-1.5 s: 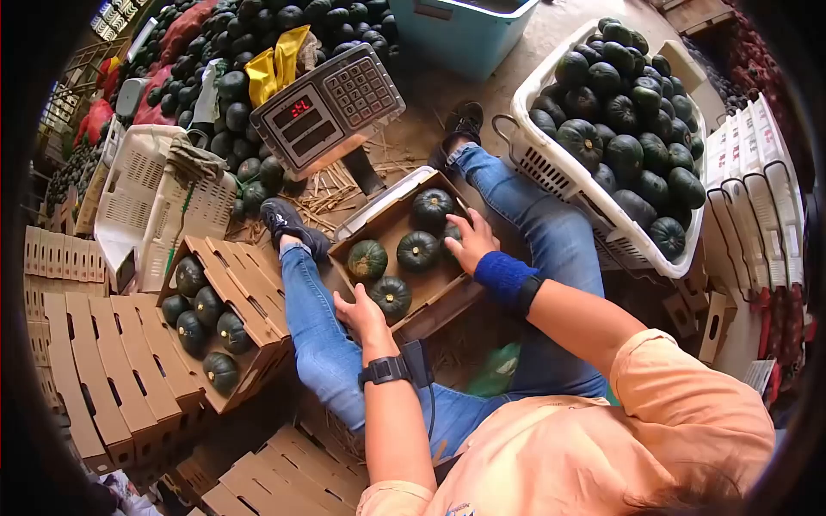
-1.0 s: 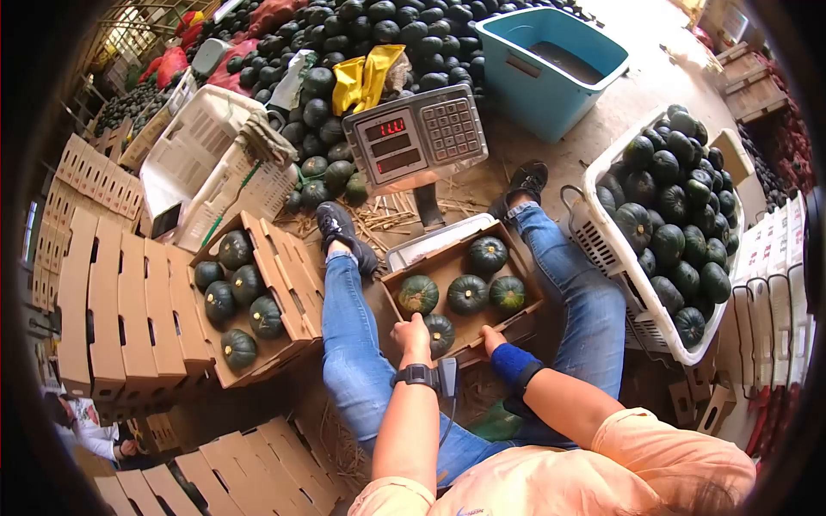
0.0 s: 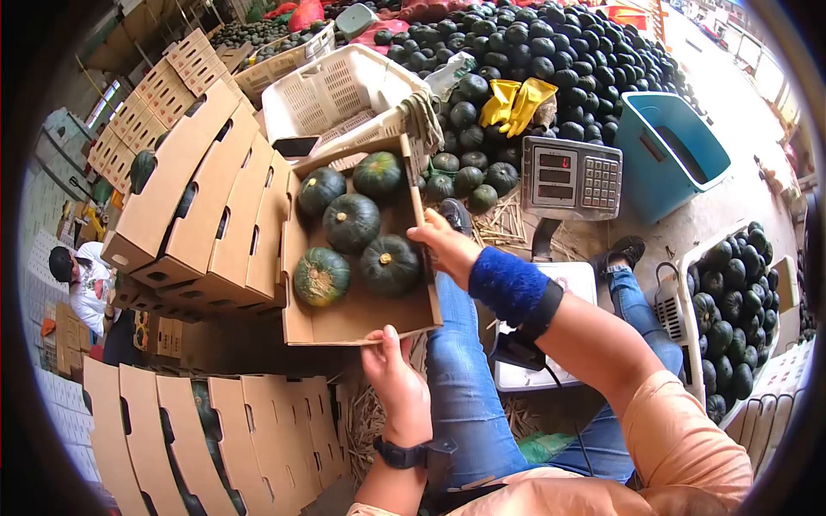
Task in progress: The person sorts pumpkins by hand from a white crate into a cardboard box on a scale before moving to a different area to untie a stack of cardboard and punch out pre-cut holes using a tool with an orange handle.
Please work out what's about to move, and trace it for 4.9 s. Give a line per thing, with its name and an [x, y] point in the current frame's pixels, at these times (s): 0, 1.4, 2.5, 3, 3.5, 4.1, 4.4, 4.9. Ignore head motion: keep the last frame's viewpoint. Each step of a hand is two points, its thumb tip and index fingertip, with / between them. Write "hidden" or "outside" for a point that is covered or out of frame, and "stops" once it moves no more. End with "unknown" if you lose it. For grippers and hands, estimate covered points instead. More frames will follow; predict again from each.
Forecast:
cardboard tray box: [359, 248] [444, 247] stops
dark green pumpkin: [390, 264] [369, 258] stops
dark green pumpkin: [321, 191] hidden hidden hidden hidden hidden hidden [346, 201]
cardboard tray box: hidden [727, 429] hidden [647, 358] [540, 318] [547, 320] stops
dark green pumpkin: hidden [739, 417] [739, 417] [746, 374] [748, 337] [596, 315] [583, 298] [582, 301]
right hand: [413, 240]/[414, 231] [714, 443]/[716, 442] unknown

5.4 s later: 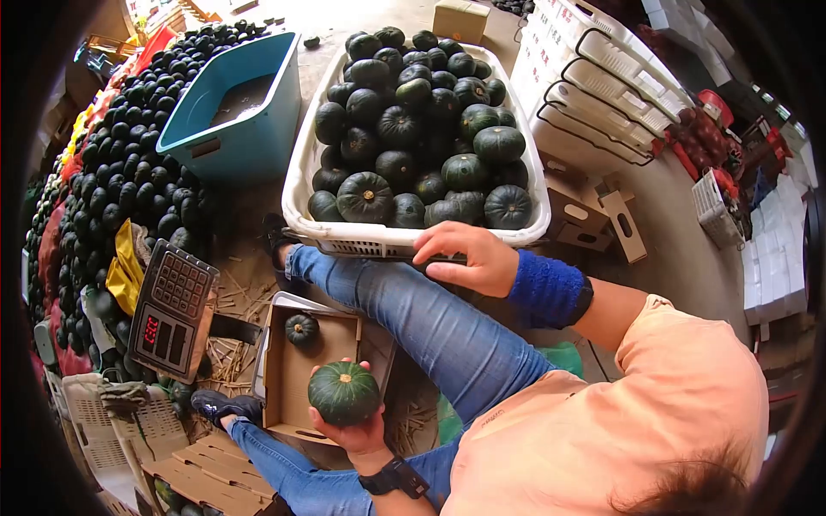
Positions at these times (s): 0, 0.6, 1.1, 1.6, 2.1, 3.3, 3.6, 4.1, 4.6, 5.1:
striped green pumpkin: [343, 392] [321, 399] [292, 428] [302, 415] [337, 372] [467, 171] [467, 171] [467, 171] [467, 171] hidden
dark green pumpkin: [507, 206] [500, 193] [331, 343] [321, 356] hidden [342, 340] stops
dark green pumpkin: hidden hidden hidden hidden hidden [498, 133] [375, 337] [315, 370] stops
dark green pumpkin: hidden hidden hidden hidden hidden hidden [497, 107] [479, 121] [381, 316] [335, 409]
dark green pumpkin: hidden hidden hidden hidden hidden hidden [510, 167] [510, 167] [510, 167] [454, 160]
left hand: [304, 414]/[324, 368] [291, 418]/[304, 381] [268, 456]/[265, 417] [274, 436]/[285, 404] [306, 400]/[319, 397] [307, 397]/[316, 394] [351, 385]/[334, 336] [298, 369]/[295, 372] [364, 359]/[327, 312] [344, 398]/[327, 401]
right hand: [434, 274]/[425, 263] [524, 156]/[473, 166] [321, 350]/[314, 326] [312, 371]/[299, 356] [323, 340]/[301, 370] [507, 128]/[503, 122] [441, 306]/[404, 283] [471, 120]/[483, 100] [437, 245]/[410, 204] [458, 140]/[431, 138]

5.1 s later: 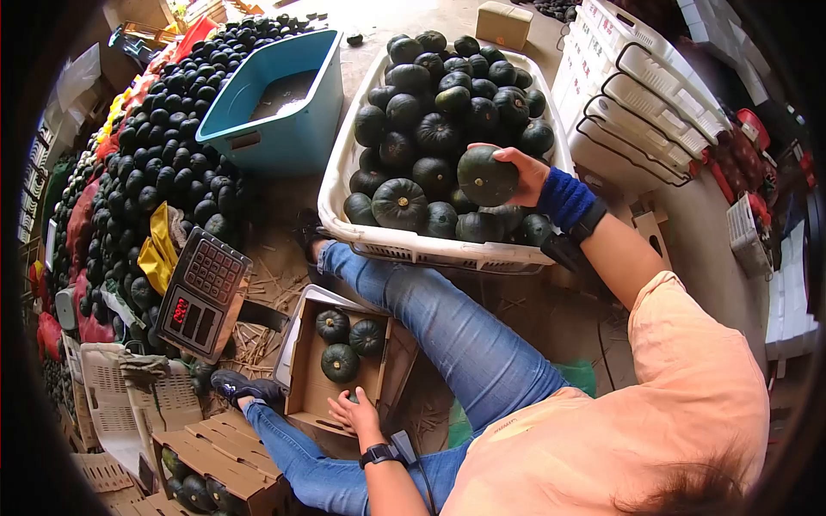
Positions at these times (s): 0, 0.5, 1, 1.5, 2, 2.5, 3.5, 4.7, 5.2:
cardboard tray box: [338, 368] [338, 368] [338, 368] [338, 368] [338, 368] [338, 368] [341, 367] outside [209, 513]
dark green pumpkin: [332, 325] [332, 325] [332, 325] [330, 322] [328, 343] [354, 401] [322, 330] outside hidden
dark green pumpkin: [366, 337] [366, 337] [366, 337] [366, 337] [366, 337] [366, 337] [366, 337] [155, 495] hidden
dark green pumpkin: [339, 362] [339, 362] [339, 362] [339, 362] [339, 362] [339, 362] [339, 362] outside hidden
dark green pumpkin: [351, 402] [355, 406] [359, 408] [359, 408] [359, 408] [359, 408] [359, 408] outside hidden
dark green pumpkin: [488, 174] [332, 399] [316, 394] [315, 398] [315, 398] [315, 398] [315, 398] outside hidden
left hand: [361, 393]/[344, 394] [335, 388]/[313, 387] [297, 393]/[269, 393] [330, 316]/[306, 317] [317, 337]/[304, 332] [328, 408]/[331, 409] [299, 387]/[295, 391] outside unknown
right hand: [492, 156]/[467, 151] [365, 323]/[353, 323] [372, 375]/[376, 377] [378, 415]/[381, 416] [358, 350]/[356, 339] [355, 405]/[338, 382] [376, 393]/[394, 394] [187, 494]/[191, 484] unknown

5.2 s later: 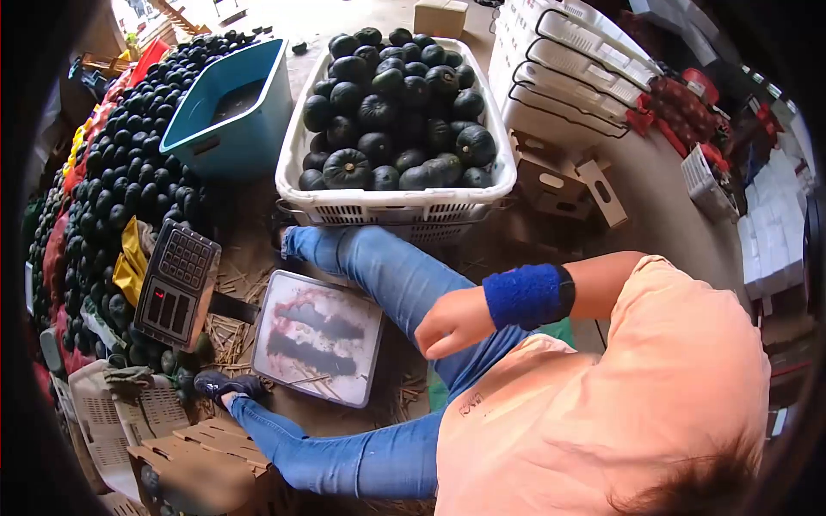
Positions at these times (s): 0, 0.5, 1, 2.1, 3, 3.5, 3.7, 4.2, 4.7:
cardboard tray box: [549, 181] [560, 129] [567, 74] [306, 344] stops
dark green pumpkin: [475, 144] [475, 144] [475, 144] [410, 95] [300, 375] stops
ribbed dark green pumpkin: [346, 169] [346, 169] [346, 169] [346, 169] [344, 173] [376, 140] [328, 271] [327, 342] [316, 343]
dark green pumpkin: hidden hidden hidden [343, 89] [343, 89] [343, 89] [343, 89] [340, 93] [314, 247]

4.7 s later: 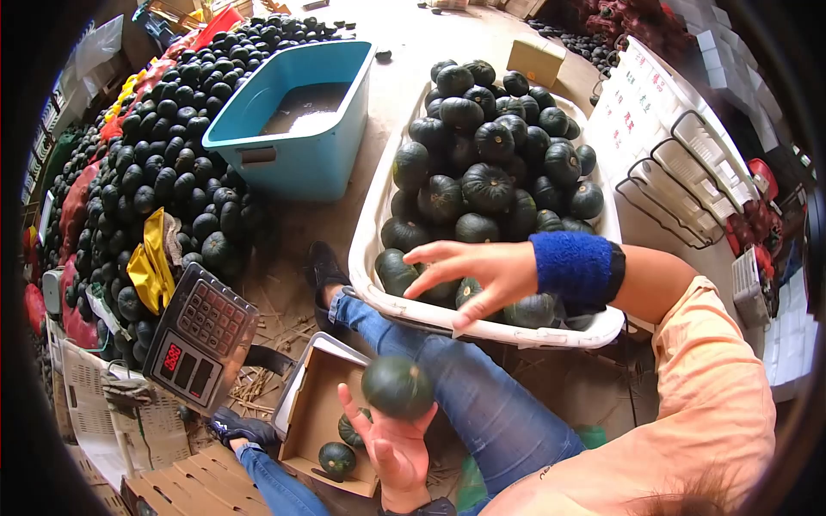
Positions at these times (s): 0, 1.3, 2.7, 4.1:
cardboard tray box: [333, 419] [333, 419] [333, 419] outside
dark green pumpkin: [337, 459] [337, 459] [337, 459] outside
ribbed dark green pumpkin: [355, 428] [355, 428] [355, 428] outside
dark green pumpkin: [398, 387] [336, 386] [336, 386] [163, 477]
dark green pumpkin: hidden [356, 457] [345, 475] outside
dark green pumpkin: [395, 271] [391, 265] [363, 399] hidden
left hand: [368, 434]/[343, 388] [375, 461]/[350, 449] [330, 488]/[312, 487] unknown
right hand: [443, 276]/[414, 238] [389, 282]/[385, 251] [366, 395]/[353, 378] outside

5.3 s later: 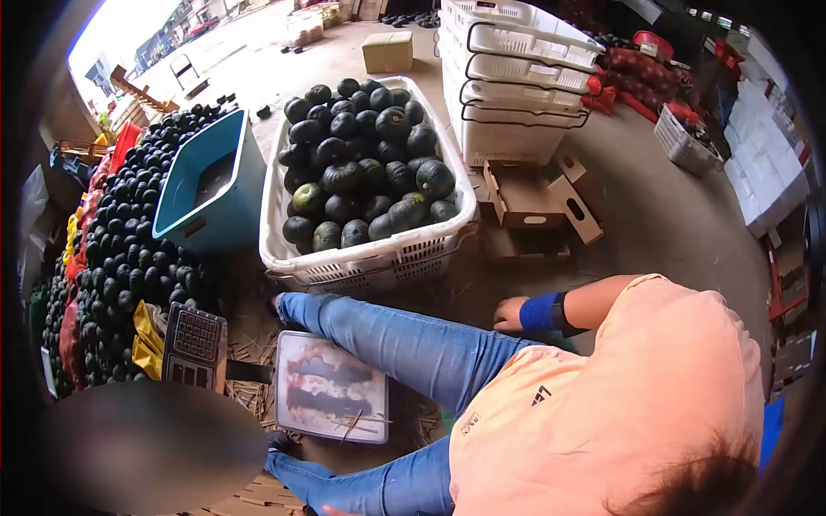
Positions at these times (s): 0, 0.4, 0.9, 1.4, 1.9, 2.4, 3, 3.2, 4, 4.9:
cardboard tray box: [523, 196] [523, 196] [518, 214] [515, 147] [325, 403] [310, 395] [313, 388] stops
dark green pumpkin: hidden hidden hidden [384, 224] [384, 224] [385, 226] [345, 345] [309, 370] [306, 356] [306, 356]
dark green pumpkin: hidden hidden hidden [405, 212] [405, 212] [405, 212] [405, 212] [403, 212] [353, 270] [306, 430]
dark green pumpkin: [327, 236] [327, 236] [327, 236] [327, 236] [327, 236] [327, 236] [327, 236] [327, 236] [327, 236] [340, 215]
left hand: [323, 504]/[298, 510] [410, 432]/[390, 426] [403, 414]/[386, 409] [395, 417]/[380, 409] [331, 505]/[319, 458] [350, 401]/[343, 392] [311, 358]/[313, 323] [285, 371]/[289, 358] [330, 310]/[297, 306] [309, 395]/[287, 396]
right hand: [495, 330]/[496, 324] [513, 230]/[521, 206] [514, 262]/[520, 256] [557, 129]/[541, 133] [418, 287]/[406, 285] [377, 232]/[367, 223] [348, 258]/[340, 272] [383, 205]/[372, 188] [344, 228]/[326, 248] [338, 186]/[330, 218]

